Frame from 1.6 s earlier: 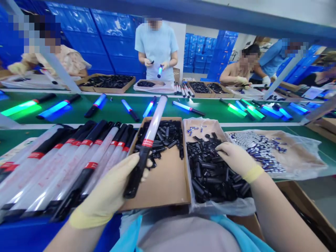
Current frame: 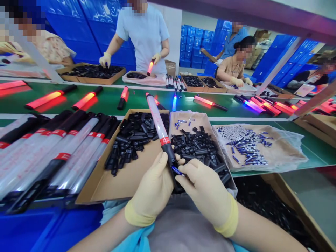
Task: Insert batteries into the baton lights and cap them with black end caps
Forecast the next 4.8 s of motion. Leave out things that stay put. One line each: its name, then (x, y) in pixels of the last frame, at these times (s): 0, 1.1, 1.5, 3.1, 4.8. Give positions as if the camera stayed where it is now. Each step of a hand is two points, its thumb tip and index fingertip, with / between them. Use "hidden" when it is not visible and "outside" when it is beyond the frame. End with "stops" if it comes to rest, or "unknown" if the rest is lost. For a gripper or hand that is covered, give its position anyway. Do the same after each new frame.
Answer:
baton light with black handle: (165, 142) (175, 148) (179, 149) hidden (113, 157)
small blue battery: (177, 170) (166, 175) hidden hidden hidden
small blue battery: hidden (233, 149) (174, 182) hidden hidden
small blue battery: hidden hidden hidden (165, 167) (101, 194)
left hand: (167, 153)/(174, 146) (174, 153)/(176, 164) (178, 154)/(182, 150) unknown
right hand: (180, 173)/(180, 176) (235, 155)/(234, 157) (182, 180)/(172, 180) (173, 170)/(170, 173) (104, 186)/(98, 181)

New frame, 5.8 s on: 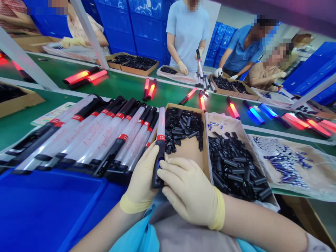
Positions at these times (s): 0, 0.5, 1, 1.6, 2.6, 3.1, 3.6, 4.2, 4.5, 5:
baton light with black handle: (160, 143) (147, 138) (173, 141) (191, 145) (194, 95) (208, 98) stops
baton light with black handle: (123, 137) (123, 137) (123, 137) (123, 137) (123, 137) (139, 139) (153, 140) (209, 141) (205, 140) (205, 138)
black battery cover cap: hidden (166, 149) (185, 158) (184, 180) hidden hidden hidden hidden hidden hidden
small blue battery: hidden (144, 163) (168, 169) hidden hidden hidden hidden hidden hidden hidden
small blue battery: (160, 170) (148, 162) (173, 169) hidden hidden hidden hidden hidden hidden hidden
left hand: (161, 148)/(164, 150) (146, 139)/(149, 145) (171, 142)/(179, 141) (188, 157)/(194, 145) (170, 129)/(181, 126) unknown
right hand: (163, 192)/(157, 176) (173, 149)/(172, 153) (186, 160)/(181, 147) (185, 176)/(182, 181) (195, 117)/(189, 115) (194, 110)/(195, 108) (221, 147)/(219, 129) (266, 156)/(268, 159) (269, 158)/(266, 159) (230, 171)/(227, 171)

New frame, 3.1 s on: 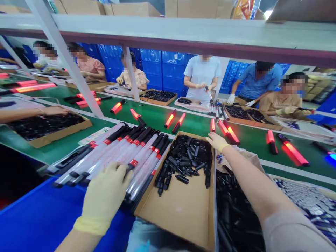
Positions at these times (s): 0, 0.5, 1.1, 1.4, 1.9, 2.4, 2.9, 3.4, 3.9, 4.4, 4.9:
baton light with black handle: (149, 166) (162, 169) (224, 181) (220, 179) (219, 177) (222, 179) (226, 183) (234, 188) (208, 172) (211, 176) (216, 184)
small blue battery: hidden hidden hidden hidden (235, 222) (233, 223) (233, 228) (224, 211) (216, 195) (218, 204) hidden
small blue battery: hidden hidden hidden hidden hidden hidden (298, 202) (273, 240) (219, 196) hidden hidden
right hand: (206, 139)/(207, 136) (229, 190)/(226, 168) (306, 212)/(311, 218) (309, 218)/(305, 218) (239, 229)/(236, 227) (260, 232)/(242, 211) (298, 214)/(298, 216) outside/(272, 241) (304, 208)/(291, 202) (305, 212)/(304, 214) (228, 211)/(230, 211)

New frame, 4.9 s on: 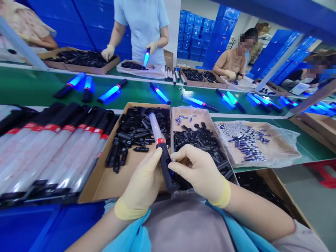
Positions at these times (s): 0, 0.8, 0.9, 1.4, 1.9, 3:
baton light with black handle: (161, 146) (111, 152) (101, 152) (76, 150) (92, 146) (131, 150)
black battery cover cap: hidden hidden hidden hidden (188, 142) (126, 184)
small blue battery: (171, 172) (111, 184) (103, 187) (93, 180) (98, 179) hidden
left hand: (163, 146)/(168, 143) (109, 156)/(122, 153) (103, 155)/(116, 153) (78, 158)/(89, 157) (88, 153)/(105, 155) (137, 175)/(143, 154)
right hand: (168, 163)/(172, 162) (108, 186)/(108, 178) (99, 190)/(100, 175) (141, 159)/(142, 157) (184, 146)/(182, 140) (130, 174)/(122, 176)

